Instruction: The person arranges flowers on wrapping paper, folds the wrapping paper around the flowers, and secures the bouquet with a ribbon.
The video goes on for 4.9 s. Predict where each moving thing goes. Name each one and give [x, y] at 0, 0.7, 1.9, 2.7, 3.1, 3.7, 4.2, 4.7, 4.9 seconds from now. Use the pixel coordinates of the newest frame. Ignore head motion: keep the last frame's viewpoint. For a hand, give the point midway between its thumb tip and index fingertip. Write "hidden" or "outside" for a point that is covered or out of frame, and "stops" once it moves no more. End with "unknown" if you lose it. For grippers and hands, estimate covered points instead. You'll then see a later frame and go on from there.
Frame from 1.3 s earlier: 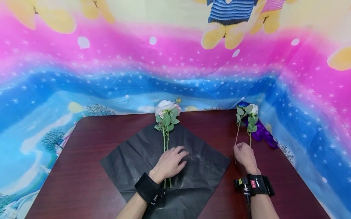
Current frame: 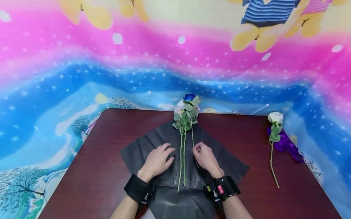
blue rose: [191, 120] [196, 117] [192, 123] [194, 125] [194, 127] [195, 130] [190, 132] stops
left hand: [175, 153] [171, 155] stops
right hand: [194, 150] [195, 148] [187, 154] [187, 150] [187, 152] [187, 151] [185, 159] [188, 153] [189, 153]

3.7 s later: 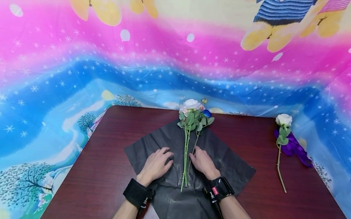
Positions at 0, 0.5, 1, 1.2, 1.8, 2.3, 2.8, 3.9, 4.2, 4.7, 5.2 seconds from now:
cream-white rose: [281, 145] [281, 145] [281, 145] [281, 145] [281, 145] [281, 145] [281, 145] [282, 144] [281, 145] [286, 144] [281, 122]
left hand: [173, 158] [173, 158] [173, 157] [175, 156] [184, 153] [199, 156] [213, 161] [226, 172] [225, 171] [224, 169] [215, 164]
right hand: [192, 152] [190, 160] [193, 154] [195, 153] [212, 151] [231, 152] [251, 158] [283, 171] [283, 176] [284, 171] [273, 153]

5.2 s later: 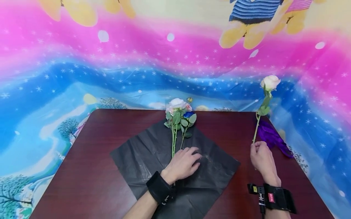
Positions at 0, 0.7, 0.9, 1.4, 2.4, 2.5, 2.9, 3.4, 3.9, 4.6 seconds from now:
cream-white rose: [260, 116] [214, 106] [198, 107] [173, 123] [170, 129] [170, 129] [167, 133] stops
left hand: [201, 160] [184, 157] [180, 157] [170, 157] [167, 159] [167, 159] [166, 159] [165, 160] [164, 161] [163, 169]
right hand: [255, 145] [212, 140] [201, 141] [181, 151] [177, 156] [177, 156] [176, 157] [175, 159] [180, 157] [191, 162]

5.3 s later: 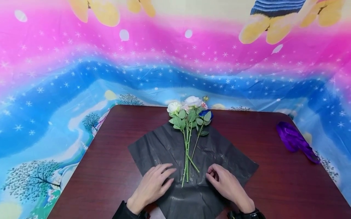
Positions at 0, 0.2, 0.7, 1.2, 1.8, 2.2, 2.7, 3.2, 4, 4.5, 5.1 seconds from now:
left hand: [175, 176] [175, 184] [181, 206] [180, 206] [169, 196] [169, 187] [171, 189] [171, 194] [160, 173] [161, 170] [176, 181]
right hand: [208, 176] [206, 183] [202, 209] [201, 212] [201, 207] [204, 204] [214, 194] [216, 197] [214, 174] [214, 173] [201, 181]

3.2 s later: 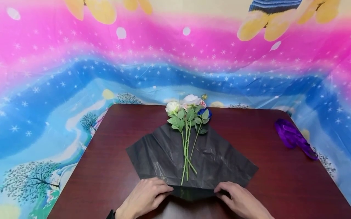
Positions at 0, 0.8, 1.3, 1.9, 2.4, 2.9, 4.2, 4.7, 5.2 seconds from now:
left hand: [171, 193] [160, 171] [160, 169] [175, 179] [174, 183] [167, 183] [131, 163] [126, 158] [129, 156]
right hand: [216, 195] [214, 172] [213, 171] [200, 179] [203, 187] [224, 193] [192, 179] [187, 178] [186, 174]

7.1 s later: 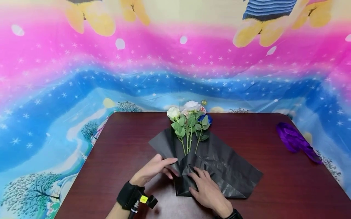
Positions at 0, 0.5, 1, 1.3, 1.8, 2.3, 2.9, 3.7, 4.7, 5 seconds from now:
black wrapping paper: [202, 164] [210, 165] stops
left hand: [178, 165] [200, 167] [201, 169] [200, 169] [190, 157] [181, 151] [177, 143] [187, 163] [201, 179] [200, 178]
right hand: [189, 182] [202, 177] [206, 171] [196, 179] [198, 182] [194, 180] [193, 180] [194, 180] [206, 182] [224, 177]

